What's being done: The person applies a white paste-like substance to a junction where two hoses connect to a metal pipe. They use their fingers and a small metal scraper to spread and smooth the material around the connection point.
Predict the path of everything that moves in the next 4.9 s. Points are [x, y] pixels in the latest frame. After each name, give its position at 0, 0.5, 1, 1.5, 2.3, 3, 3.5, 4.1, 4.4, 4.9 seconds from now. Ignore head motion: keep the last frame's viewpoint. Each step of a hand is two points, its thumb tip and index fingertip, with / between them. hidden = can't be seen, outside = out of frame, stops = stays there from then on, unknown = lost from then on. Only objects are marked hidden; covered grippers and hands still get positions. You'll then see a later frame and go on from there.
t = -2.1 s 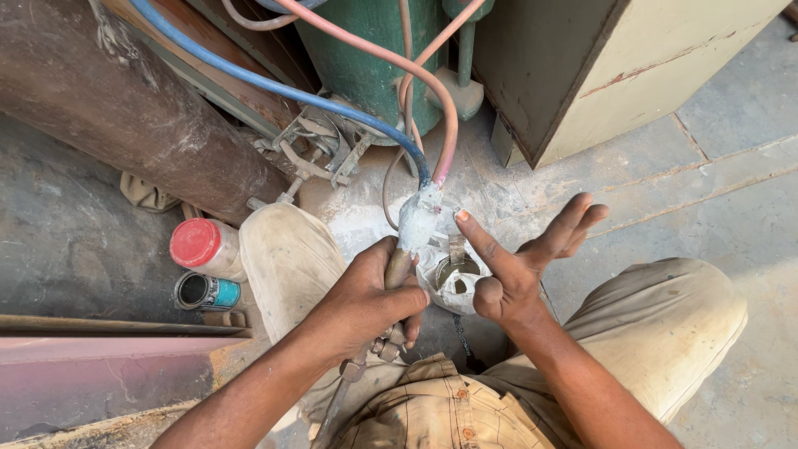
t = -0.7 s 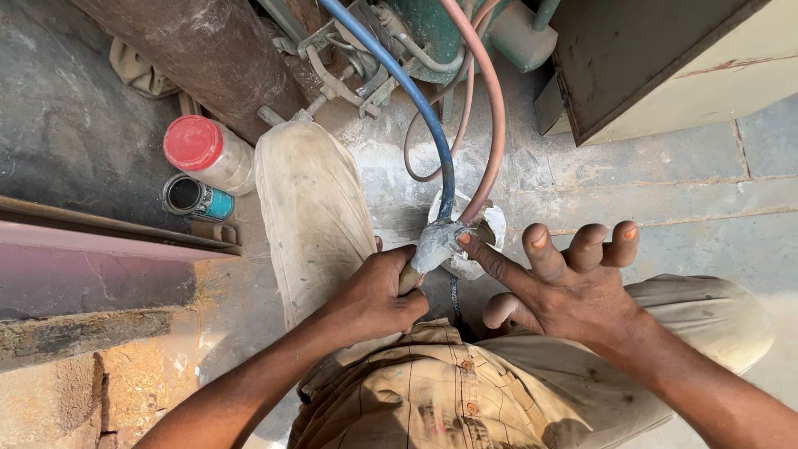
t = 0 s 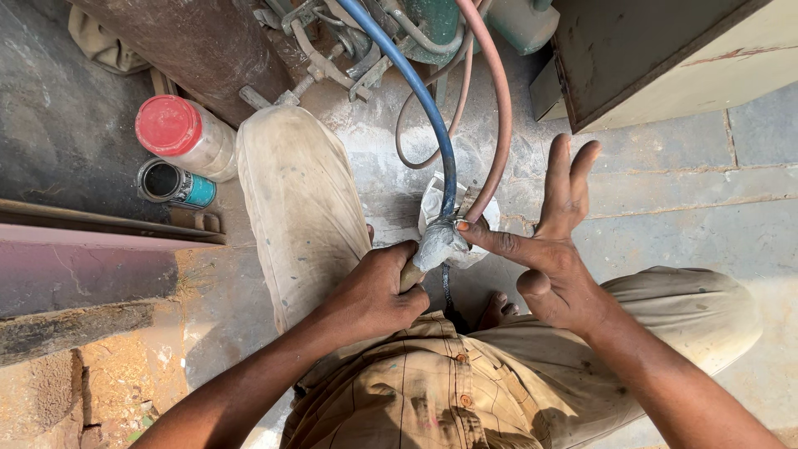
metal gas torch with putty-coated hose junction: [428, 254] [417, 254] [417, 258] [416, 255] [424, 245] [418, 251] [392, 262] [405, 249] [406, 249] [394, 254]
left hand: [420, 296]/[418, 283] [412, 295]/[421, 284] [411, 302]/[405, 297] [411, 299]/[406, 294] [418, 279]/[408, 273] [414, 292]/[410, 288] [398, 311]/[382, 298] [404, 284]/[405, 276] [405, 280]/[403, 269] [401, 290]/[396, 289]
right hand: [532, 281]/[469, 233] [548, 278]/[473, 243] [519, 298]/[481, 235] [559, 245]/[454, 238] [490, 268]/[464, 224] [476, 291]/[459, 224] [577, 280]/[473, 242] [551, 282]/[456, 231] [539, 259]/[461, 217] [535, 259]/[461, 203]

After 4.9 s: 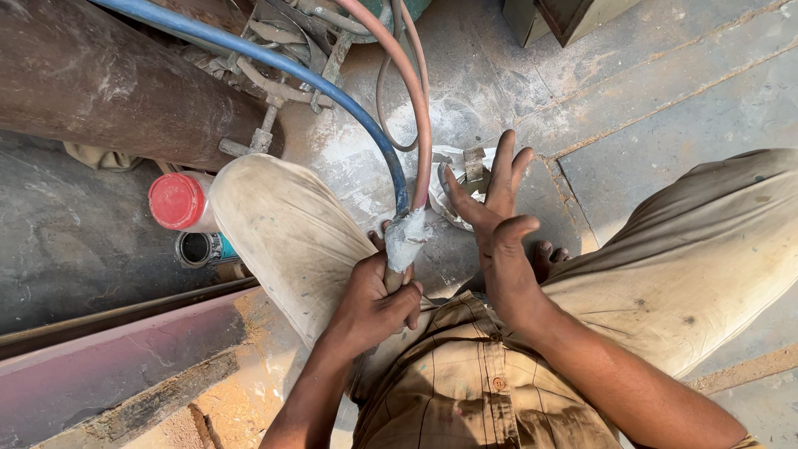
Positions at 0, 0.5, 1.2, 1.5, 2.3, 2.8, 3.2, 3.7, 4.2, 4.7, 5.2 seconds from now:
metal gas torch with putty-coated hose junction: [399, 253] [390, 253] [391, 251] [395, 249] [428, 235] [434, 225] [429, 222] [434, 218] stops
left hand: [418, 286]/[412, 287] [411, 288]/[412, 282] [413, 287]/[400, 287] [415, 285]/[404, 286] [432, 265]/[420, 257] [433, 260]/[416, 247] [437, 263]/[446, 255] [438, 254]/[429, 254] [435, 257]/[425, 256] stops
right hand: [525, 224]/[442, 182] [507, 289]/[416, 225] [489, 274]/[421, 235] [510, 264]/[438, 225] [536, 219]/[468, 195] [492, 213]/[450, 201] [517, 184]/[464, 191] [457, 197]/[435, 183] [410, 213]/[417, 191] [493, 152]/[421, 168] [437, 223]/[423, 197]

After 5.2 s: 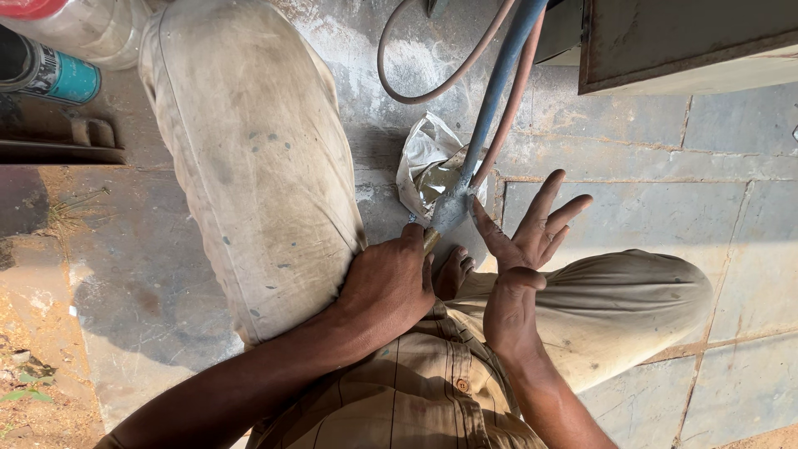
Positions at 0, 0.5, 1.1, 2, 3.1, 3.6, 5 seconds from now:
metal gas torch with putty-coated hose junction: [444, 217] [447, 223] [451, 224] [443, 226] outside hidden [630, 426]
left hand: [428, 265]/[414, 252] [437, 264]/[418, 252] [431, 270]/[419, 258] [440, 266]/[418, 254] outside unknown
right hand: [540, 278]/[468, 206] [497, 259]/[473, 191] [525, 264]/[496, 196] [514, 291]/[461, 215] outside [793, 112]/outside outside

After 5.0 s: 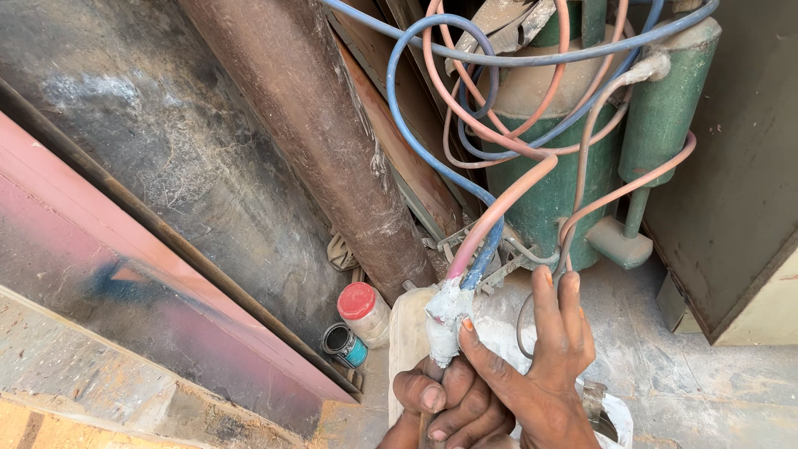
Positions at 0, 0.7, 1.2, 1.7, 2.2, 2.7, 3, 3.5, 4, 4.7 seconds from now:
metal gas torch with putty-coated hose junction: [443, 339] [460, 341] [460, 344] [450, 344] [408, 355] [379, 341] [410, 336] [448, 330] [460, 330] [463, 331]
left hand: [428, 393]/[432, 411] [444, 397]/[443, 409] [445, 398]/[446, 408] [435, 399]/[433, 408] [396, 399]/[400, 414] [372, 366]/[397, 380] [398, 366]/[425, 386] [437, 357]/[447, 385] [450, 355]/[454, 390] [455, 355]/[458, 391]
right hand: [465, 375]/[456, 334] [478, 395]/[475, 358] [535, 431]/[492, 344] [534, 341]/[546, 280] [454, 258]/[494, 219] [449, 287]/[459, 255] [456, 326]/[447, 290] [483, 348]/[454, 294] [526, 356]/[484, 290] [502, 376]/[470, 316]

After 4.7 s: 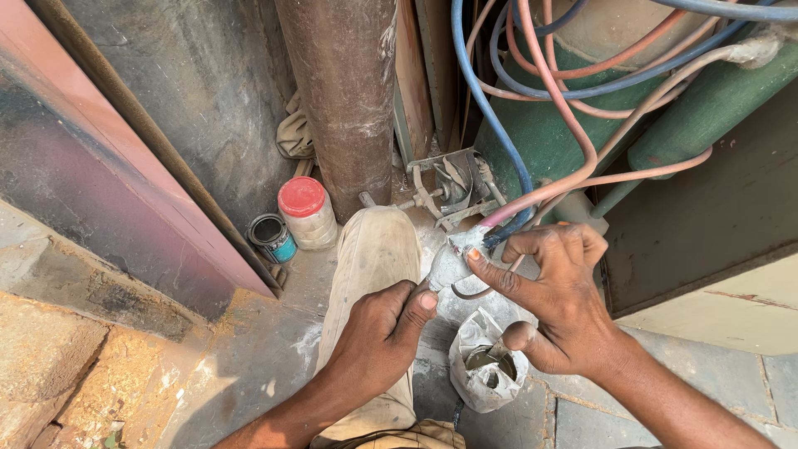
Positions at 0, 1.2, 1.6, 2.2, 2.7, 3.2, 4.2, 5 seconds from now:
metal gas torch with putty-coated hose junction: [445, 269] [433, 281] [433, 284] [449, 281] [488, 249] [543, 269] [532, 284] outside
left hand: [433, 294]/[418, 326] [423, 305]/[421, 329] [426, 304]/[423, 326] [440, 299]/[416, 315] [468, 280]/[429, 277] [517, 307]/[462, 304] [521, 306]/[452, 320] unknown
right hand: [512, 341]/[471, 260] [554, 351]/[468, 270] [481, 351]/[446, 279] [646, 336]/[576, 267] [580, 323]/[577, 266] [584, 333]/[585, 263] [586, 326]/[603, 254] [626, 126]/[748, 6]

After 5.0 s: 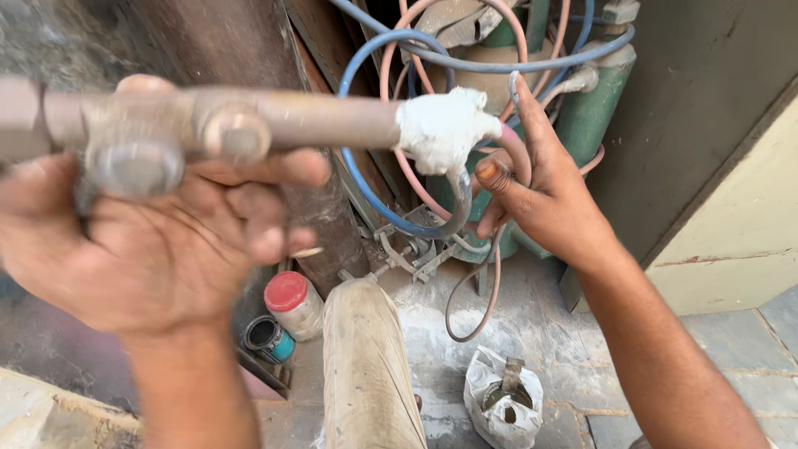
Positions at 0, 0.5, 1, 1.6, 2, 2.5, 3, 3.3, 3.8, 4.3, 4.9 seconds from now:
metal gas torch with putty-coated hose junction: [337, 122] [487, 2] [522, 127] [508, 171] [518, 180] [530, 190] [525, 187] [533, 189] [536, 195] [538, 197] [534, 204]
left hand: [109, 164]/[244, 62] outside [530, 46]/[495, 23] [541, 89]/[529, 80] [549, 100]/[544, 89] [565, 111]/[545, 88] [555, 110]/[543, 85] [561, 111]/[552, 81] [562, 116]/[549, 89] [566, 120]/[553, 97] [570, 141]/[559, 111]
right hand: [480, 169]/[527, 75] [516, 181]/[541, 94] [591, 269]/[616, 176] [533, 250]/[547, 187] [536, 284]/[549, 222] [563, 277]/[559, 219] [559, 302]/[564, 245] [568, 311]/[567, 248] [585, 294]/[565, 238] [588, 305]/[592, 248] [634, 278]/[642, 230]

